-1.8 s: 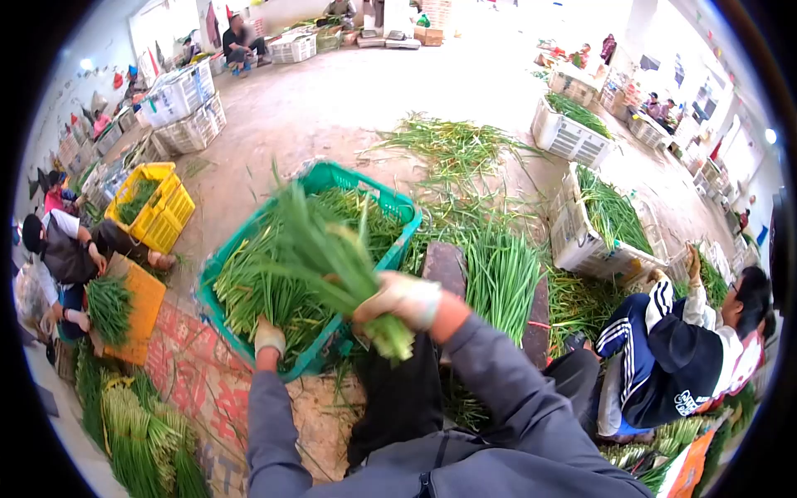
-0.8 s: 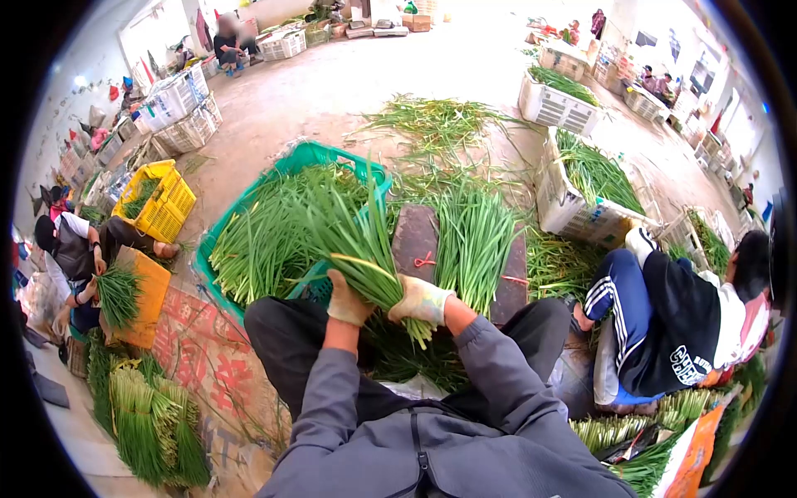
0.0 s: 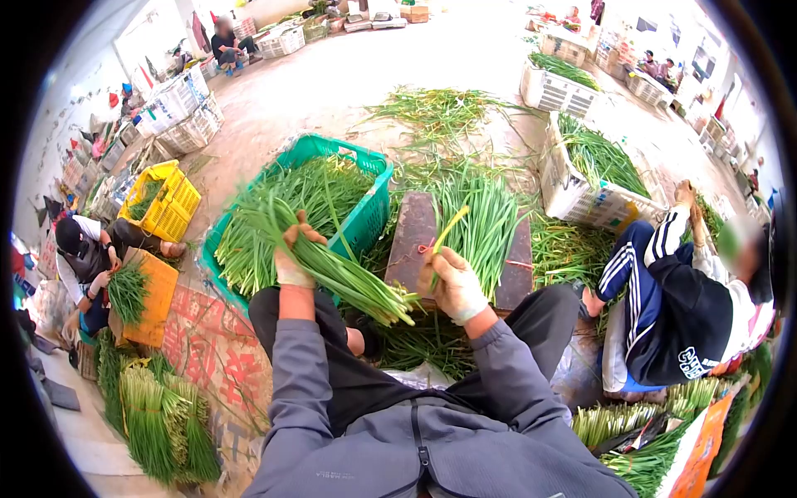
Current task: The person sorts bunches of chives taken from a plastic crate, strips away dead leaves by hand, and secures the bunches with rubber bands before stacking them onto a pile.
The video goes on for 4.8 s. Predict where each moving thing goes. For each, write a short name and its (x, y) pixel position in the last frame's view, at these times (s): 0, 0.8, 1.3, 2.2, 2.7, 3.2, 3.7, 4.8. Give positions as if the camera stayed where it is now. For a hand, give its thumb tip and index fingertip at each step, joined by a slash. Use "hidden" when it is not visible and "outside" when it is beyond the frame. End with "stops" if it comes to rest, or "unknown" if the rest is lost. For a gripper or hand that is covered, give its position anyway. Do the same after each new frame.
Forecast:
small bunch of green chives: (318, 259) (307, 251) (307, 252) (306, 251) (373, 233) (315, 249) stops
left hand: (294, 225)/(302, 213) (278, 218)/(284, 216) (275, 221)/(281, 219) (293, 222)/(298, 227) (348, 238)/(371, 235) (295, 219)/(300, 207) (279, 223)/(285, 219) (274, 225)/(281, 224)
right hand: (431, 262)/(423, 261) (370, 287)/(378, 274) (395, 286)/(390, 278) (360, 299)/(364, 239) (379, 263)/(369, 254) (406, 309)/(404, 314) (372, 291)/(372, 287) (385, 269)/(384, 265)

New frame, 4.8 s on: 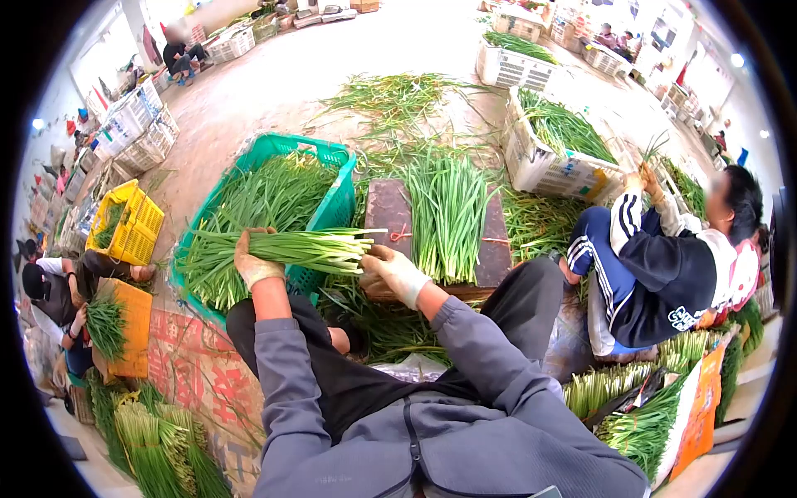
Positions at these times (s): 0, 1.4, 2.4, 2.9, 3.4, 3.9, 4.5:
small bunch of green chives: (284, 248) (263, 252) (305, 233) (281, 252) (277, 254) (274, 259) (279, 278)
left hand: (241, 232)/(248, 230) (243, 234)/(248, 235) (333, 256)/(342, 227) (264, 226)/(266, 222) (242, 231)/(244, 226) (231, 239)/(239, 223) (245, 246)/(263, 219)
right hand: (363, 263)/(360, 259) (445, 307)/(446, 320) (300, 187)/(299, 202) (341, 329)/(334, 315) (345, 322)/(350, 307) (411, 337)/(411, 324) (349, 301)/(341, 292)

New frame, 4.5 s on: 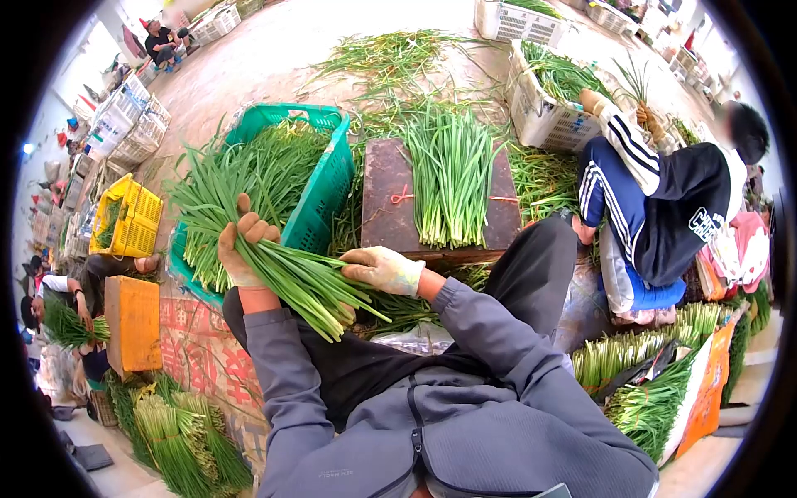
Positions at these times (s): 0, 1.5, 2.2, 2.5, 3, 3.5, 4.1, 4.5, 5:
small bunch of green chives: (268, 255) (285, 234) (359, 200) (374, 201) (396, 200) (481, 107) (459, 163) hidden hidden
large bundle of green chives: (448, 178) (448, 178) (448, 178) (448, 178) (448, 178) (448, 178) (448, 178) (455, 168) (460, 158)
left hand: (228, 226)/(245, 194) (250, 210)/(263, 187) (306, 200)/(308, 206) (362, 223)/(364, 226) (354, 203)/(349, 208) (395, 218)/(368, 206) (403, 216)/(400, 211) (361, 206)/(340, 201) (460, 185)/(417, 187)
right hand: (344, 273)/(336, 264) (343, 238)/(342, 203) (367, 246)/(363, 242) (380, 242)/(375, 239) (404, 250)/(397, 235) (471, 141)/(469, 138) (446, 196)/(479, 186) (446, 196)/(478, 184) (451, 216)/(470, 193)

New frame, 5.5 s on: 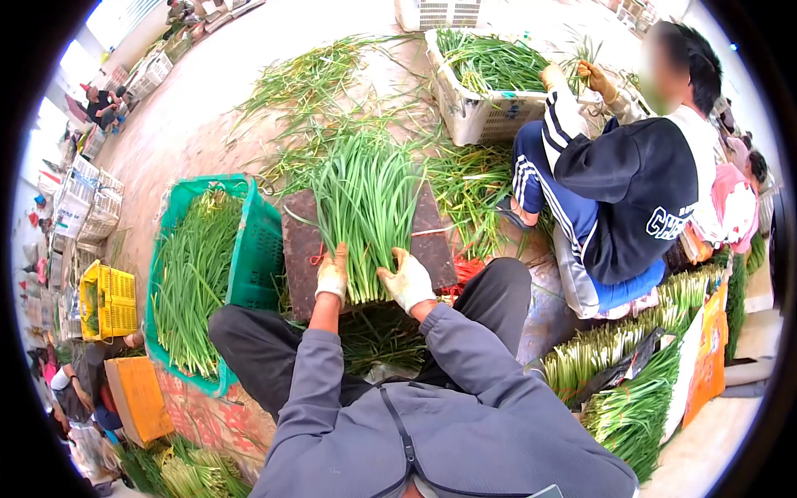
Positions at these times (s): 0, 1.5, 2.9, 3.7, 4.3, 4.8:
large bundle of green chives: (366, 218) (362, 221) (368, 212) (399, 236) (396, 238) (391, 243)
red rubber band: (316, 259) (316, 259) (316, 259) (343, 246) (347, 253) (345, 256)
left hand: (343, 244)/(334, 248) (354, 252)/(324, 253) (394, 255)/(334, 239) (381, 296)/(349, 246) (391, 299)/(352, 254) (380, 289)/(350, 253)
right hand: (381, 271)/(397, 249) (391, 264)/(415, 246) (398, 267)/(400, 242) (396, 298)/(401, 294) (387, 295)/(387, 294) (370, 286)/(369, 280)

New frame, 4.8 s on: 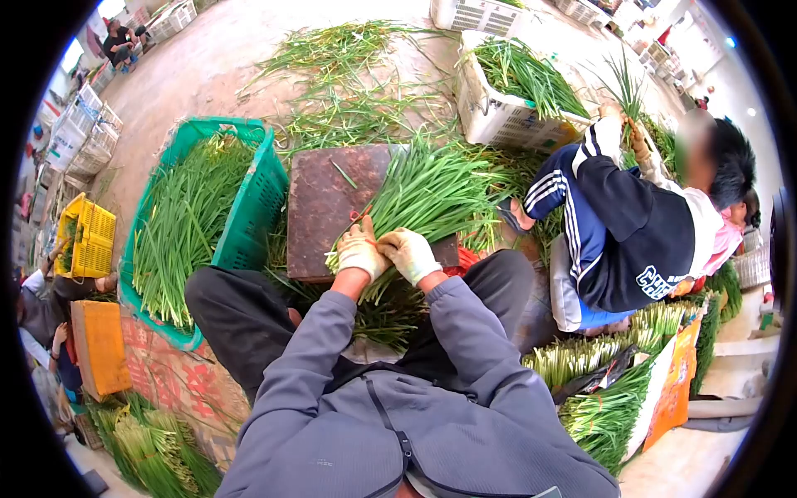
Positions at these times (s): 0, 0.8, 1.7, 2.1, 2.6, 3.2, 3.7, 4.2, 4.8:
large bundle of green chives: (408, 212) (415, 209) (410, 208) (406, 210) (408, 207) (402, 199) (394, 206) (383, 199) (348, 206)
red rubber band: (357, 218) (364, 229) (353, 228) (353, 226) (354, 224) (355, 221) (349, 221) (335, 221) (338, 235)
left hand: (388, 256)/(363, 216) (362, 216)/(349, 214) (354, 230)/(353, 227) (349, 224)/(341, 211) (342, 224)/(331, 210) (345, 222)/(325, 198) (346, 237)/(319, 202) (341, 259)/(320, 223) (332, 254)/(343, 248)
right hand: (381, 249)/(380, 245) (379, 235)/(385, 238) (358, 230)/(367, 232) (356, 232)/(365, 235) (353, 230)/(362, 231) (349, 229)/(355, 223) (348, 229)/(346, 233) (331, 239)/(329, 237) (350, 239)/(349, 239)

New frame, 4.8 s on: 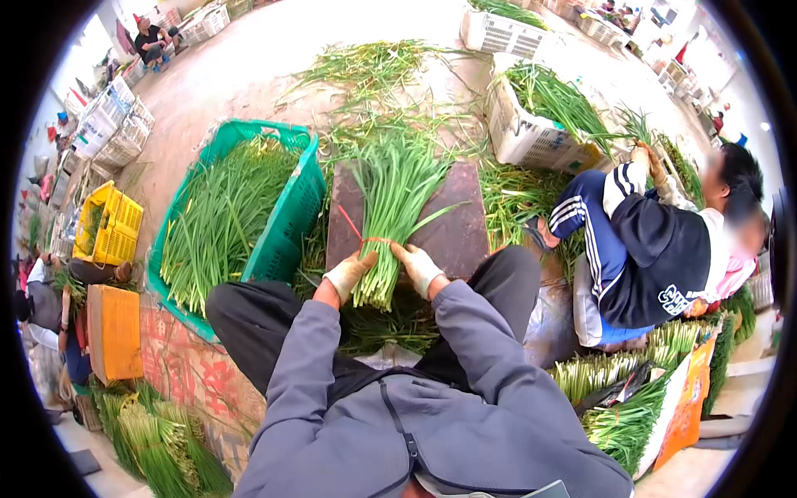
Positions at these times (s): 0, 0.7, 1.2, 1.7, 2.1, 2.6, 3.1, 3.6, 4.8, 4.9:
large bundle of green chives: (392, 212) (369, 208) (375, 210) stops
left hand: (377, 255)/(385, 251) (373, 250)/(372, 242) (374, 253)/(374, 243) (372, 253)/(368, 245) (372, 253)/(366, 245) (375, 255)/(365, 245) (380, 259)/(366, 244) (381, 273)/(373, 245) (382, 264)/(379, 245) (381, 264)/(377, 245)
right hand: (393, 242)/(390, 244) (382, 277)/(392, 280) (389, 270)/(402, 264) (382, 264)/(388, 257) (377, 311)/(381, 312) (380, 260)/(389, 265) (383, 267)/(389, 270) (383, 277)/(393, 277) (393, 385)/(391, 382) (409, 378)/(405, 370)

